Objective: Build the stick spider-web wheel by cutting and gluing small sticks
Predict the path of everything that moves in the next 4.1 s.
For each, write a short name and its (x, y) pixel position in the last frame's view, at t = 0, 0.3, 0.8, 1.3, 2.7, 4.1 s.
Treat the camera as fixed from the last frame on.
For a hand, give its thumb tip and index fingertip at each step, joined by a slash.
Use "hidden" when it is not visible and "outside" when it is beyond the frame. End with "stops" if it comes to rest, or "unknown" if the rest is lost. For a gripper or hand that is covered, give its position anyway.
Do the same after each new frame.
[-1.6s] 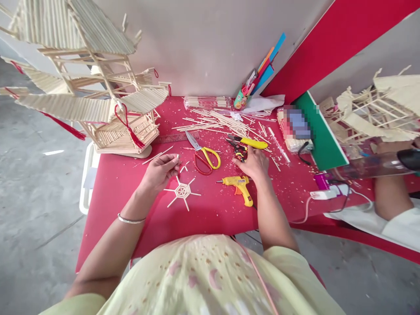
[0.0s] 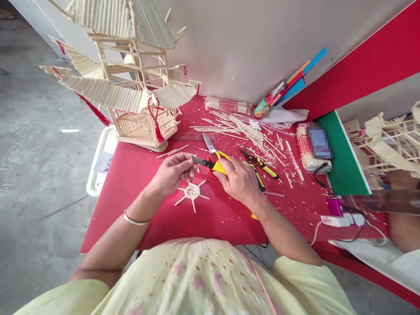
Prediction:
yellow utility knife: (219, 166) (219, 166) (220, 164) (255, 147) (261, 146) (261, 146)
left hand: (196, 162)/(193, 162) (197, 162)/(194, 162) (200, 165)/(195, 165) (195, 167)/(191, 167) (197, 219)/(193, 214) (190, 185)/(185, 186)
right hand: (214, 173)/(218, 162) (214, 174)/(218, 162) (216, 168)/(225, 164) (255, 150)/(260, 148) (193, 213)/(190, 213) (250, 208)/(255, 198)

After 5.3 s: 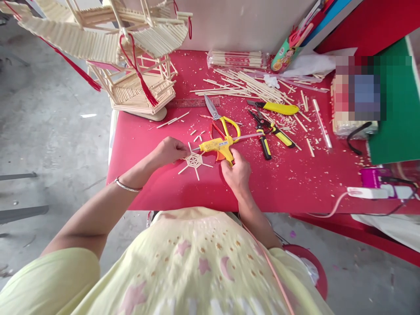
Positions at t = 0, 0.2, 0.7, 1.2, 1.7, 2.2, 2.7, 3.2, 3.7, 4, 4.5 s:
yellow hot glue gun: (219, 146) (218, 147) (217, 146) (212, 140) (208, 140) stops
left hand: (189, 155)/(188, 157) (189, 154)/(188, 157) (187, 150)/(184, 155) (176, 141)/(174, 148) (176, 143)/(173, 147) (178, 144)/(171, 148) (178, 144)/(170, 147) (178, 144)/(168, 148) stops
right hand: (227, 161)/(227, 149) (225, 161)/(227, 150) (213, 157)/(225, 149) (210, 151)/(221, 143) (208, 151)/(217, 144) stops

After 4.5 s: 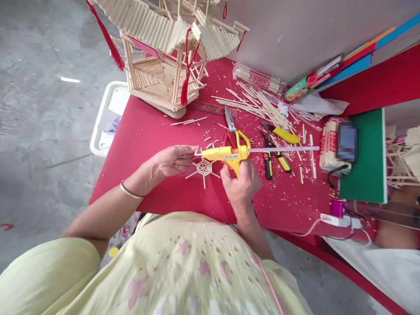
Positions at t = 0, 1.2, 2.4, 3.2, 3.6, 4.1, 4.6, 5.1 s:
yellow hot glue gun: (228, 155) (228, 156) (235, 154) (256, 164) (260, 177) stops
left hand: (196, 150)/(184, 152) (196, 151)/(187, 153) (200, 155)/(196, 158) (202, 158)/(196, 160) stops
right hand: (228, 164)/(236, 159) (228, 165)/(236, 160) (233, 163)/(240, 161) (248, 173)/(260, 169) (245, 185)/(245, 180) (218, 180)/(213, 171) stops

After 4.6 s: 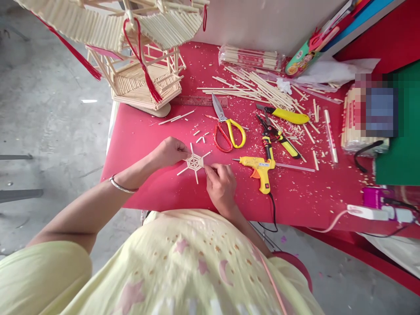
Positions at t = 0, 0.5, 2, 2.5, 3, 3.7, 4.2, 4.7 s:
yellow hot glue gun: (259, 166) (259, 166) (259, 166) (258, 166) (235, 155) (275, 184) stops
stick spider-web wheel: (194, 162) (194, 162) (194, 162) (194, 161) (188, 159) (202, 161) (197, 177) (201, 173)
left hand: (190, 156)/(188, 159) (190, 156)/(188, 159) (181, 157)/(173, 165) (175, 159)/(180, 156) (166, 162)/(169, 161) (181, 161)/(186, 161) (190, 181)/(198, 176) (194, 190)/(198, 179)
right hand: (210, 173)/(203, 165) (210, 173)/(203, 165) (220, 177)/(217, 169) (262, 188)/(271, 178) (238, 177)/(244, 167) (271, 197)/(285, 188) (186, 215)/(191, 209) (192, 198)/(193, 195)

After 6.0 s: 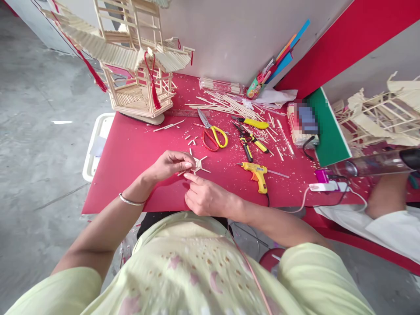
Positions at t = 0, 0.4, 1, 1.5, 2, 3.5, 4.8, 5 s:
left hand: (191, 166)/(194, 169) (194, 169)/(194, 168) (198, 172)/(197, 172) (196, 168)/(193, 171) (171, 138)/(166, 143) (191, 155)/(189, 155) (187, 164)/(188, 164) (187, 164)/(189, 164)
right hand: (190, 196)/(189, 197) (211, 181)/(194, 178) (224, 152)/(213, 148) (218, 154)/(211, 148) (235, 151)/(234, 147) (206, 175)/(206, 176) stops

